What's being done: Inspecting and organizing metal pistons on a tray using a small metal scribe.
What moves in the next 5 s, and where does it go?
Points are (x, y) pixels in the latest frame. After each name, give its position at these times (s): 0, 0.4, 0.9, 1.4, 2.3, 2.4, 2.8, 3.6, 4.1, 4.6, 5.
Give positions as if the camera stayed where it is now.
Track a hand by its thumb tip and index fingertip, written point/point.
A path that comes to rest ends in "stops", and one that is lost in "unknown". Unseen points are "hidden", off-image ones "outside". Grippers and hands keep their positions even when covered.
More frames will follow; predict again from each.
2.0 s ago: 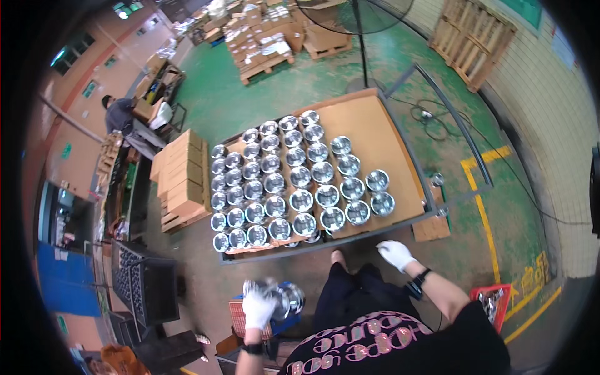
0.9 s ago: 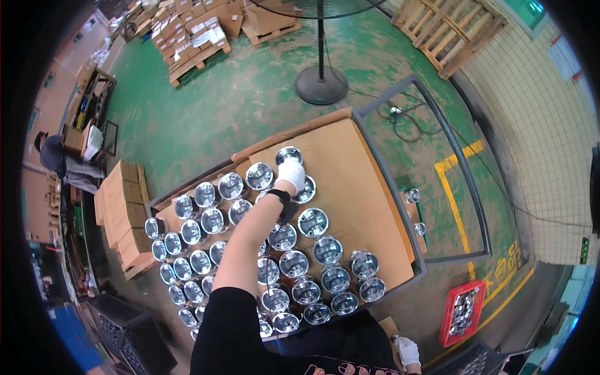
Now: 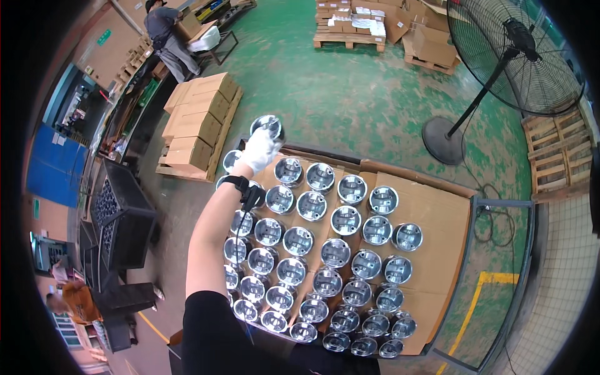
shiny metal piston: (267, 130) (257, 163) (260, 163) (260, 163) (260, 163) (260, 163) (260, 163) (260, 163) (260, 163) hidden hidden
shiny metal piston: (404, 327) (404, 327) (404, 327) (404, 327) (427, 299) (434, 290) (418, 202) (410, 205) (410, 205) hidden hidden
left hand: (278, 144)/(273, 138) (264, 177)/(260, 174) (296, 219)/(292, 215) (383, 211)/(382, 207) (352, 248)/(354, 238) (345, 259)/(347, 249) (310, 302)/(310, 293) (320, 362)/(316, 362) outside outside outside
right hand: (399, 370)/(397, 371) outside (428, 272)/(435, 265) (390, 245)/(396, 238) (417, 298)/(417, 300) (424, 286)/(424, 289) (406, 209)/(408, 206) (416, 311)/(423, 298) (354, 346)/(350, 333) (281, 373)/(276, 367) outside

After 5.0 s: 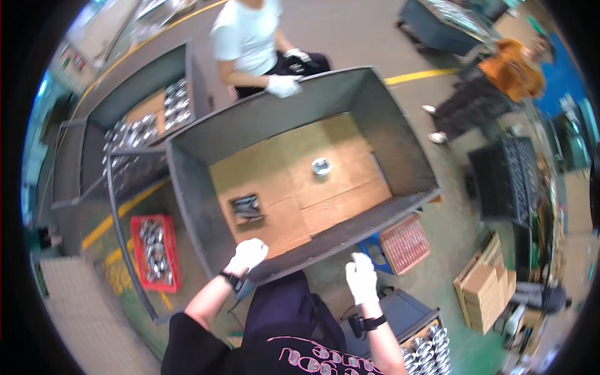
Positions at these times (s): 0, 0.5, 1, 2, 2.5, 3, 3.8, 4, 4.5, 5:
small cardboard box of tools: (247, 209) (247, 209) (241, 214) (402, 201) (417, 178) (435, 178) stops
thin metal scribe: hidden hidden hidden hidden hidden hidden hidden hidden (467, 307) (417, 374)
left hand: (265, 247)/(261, 252) (255, 228)/(254, 241) (239, 224)/(247, 228) (375, 198)/(370, 198) (397, 173)/(392, 174) (404, 208)/(404, 211) (396, 206)/(402, 206) (408, 222)/(404, 229) (467, 301)/(455, 305) (422, 304)/(421, 296)
right hand: (351, 264)/(355, 255) (349, 228)/(350, 224) (344, 229)/(344, 224) (489, 286)/(489, 272) (426, 306)/(424, 300) (436, 277)/(434, 271) (438, 278)/(437, 273) (439, 285)/(438, 280) (461, 301)/(466, 300) (423, 365)/(426, 362)

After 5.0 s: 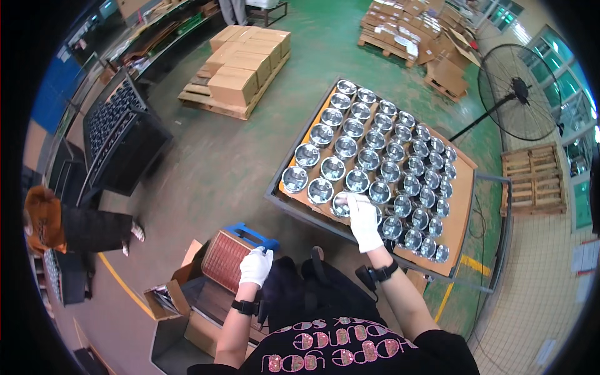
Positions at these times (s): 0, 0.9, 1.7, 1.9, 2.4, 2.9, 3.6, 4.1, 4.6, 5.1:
thin metal scribe: (364, 201) (331, 172) (325, 183) (321, 188) (316, 179) (342, 151) (351, 145) (328, 148) (321, 158) (363, 129)
left hand: (272, 250)/(264, 249) (274, 179)/(273, 188) (274, 179)/(272, 193) (275, 179)/(273, 192) (272, 179)/(272, 194) (274, 171)/(274, 189) (280, 166)/(280, 184) (282, 169)/(279, 187) (285, 169)/(279, 186) (280, 170)/(277, 185)
right hand: (348, 203)/(342, 195) (317, 173)/(315, 174) (311, 182)/(311, 183) (310, 185)/(310, 184) (299, 178)/(299, 178) (325, 151)/(325, 154) (330, 143)/(331, 146) (312, 147)/(312, 149) (305, 155)/(307, 155) (351, 127)/(348, 131)

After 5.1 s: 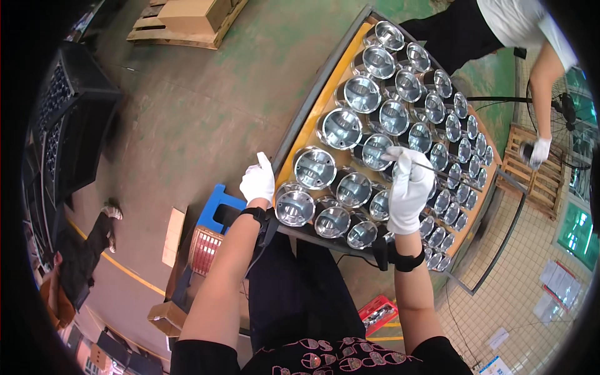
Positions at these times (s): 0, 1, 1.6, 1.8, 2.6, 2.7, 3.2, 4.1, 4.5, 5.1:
thin metal scribe: (422, 166) (400, 142) (437, 124) (431, 110) (405, 86) (422, 86) (391, 82) (446, 72) (443, 59) (406, 56)
left hand: (263, 156)/(259, 172) (260, 166)/(251, 162) (285, 135)/(272, 138) (333, 113)/(313, 116) (340, 87)/(331, 91) (346, 84)/(338, 87) (308, 83)/(296, 96) (310, 87)/(300, 93) (310, 83)/(300, 104) (310, 88)/(300, 106)
right hand: (400, 153)/(391, 153) (362, 130)/(363, 133) (410, 111)/(402, 113) (407, 100)/(400, 109) (389, 82)/(391, 90) (399, 82)/(398, 91) (367, 88)/(365, 86) (416, 63)/(411, 70) (422, 51)/(417, 57) (382, 52)/(382, 57)

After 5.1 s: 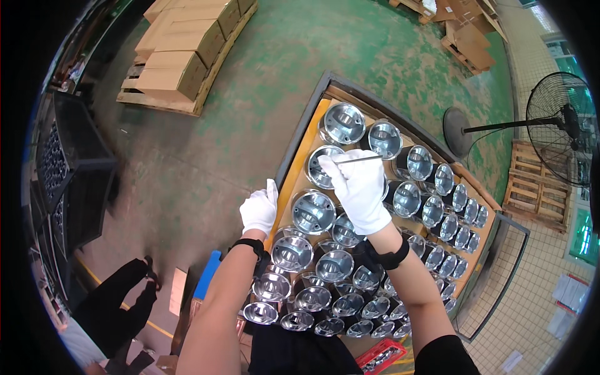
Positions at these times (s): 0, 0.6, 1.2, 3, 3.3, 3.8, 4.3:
thin metal scribe: (358, 159) (419, 122) (396, 108) (423, 129) (431, 132) (415, 128) (439, 186)
left hand: (272, 185)/(267, 201) (271, 186)/(266, 202) (268, 186)/(264, 204) (258, 195)/(250, 183) (254, 194)/(247, 187) (253, 196)/(247, 183) (260, 190)/(253, 176)
right hand: (325, 163)/(327, 167) (381, 122)/(378, 130) (373, 105)/(377, 115) (411, 123)/(411, 133) (411, 127)/(410, 137) (395, 131)/(395, 139) (410, 178)/(408, 180)

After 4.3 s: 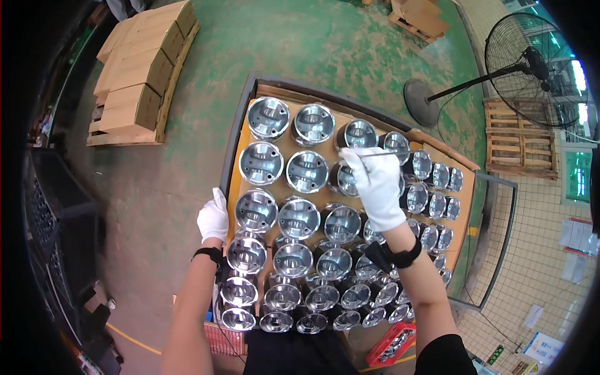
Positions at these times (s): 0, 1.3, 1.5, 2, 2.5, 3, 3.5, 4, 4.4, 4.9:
thin metal scribe: (380, 155) (342, 166) (413, 257) (394, 238) (364, 209) (349, 234) (323, 218) (343, 242) (358, 261) (379, 286)
left hand: (221, 201)/(213, 188) (225, 194)/(218, 187) (222, 193)/(216, 186) (197, 249)/(207, 266) (214, 288)/(205, 283) (207, 285)/(205, 288) (207, 285)/(208, 290) (219, 287)/(211, 283) (216, 284)/(210, 282) (199, 287)/(204, 291)
right hand: (342, 154)/(344, 157) (314, 174)/(319, 175) (411, 266)/(400, 262) (383, 237)/(375, 230) (348, 212)/(347, 210) (322, 238)/(327, 235) (299, 225)/(305, 223) (384, 252)/(379, 239) (381, 264)/(379, 246) (358, 287)/(350, 277)

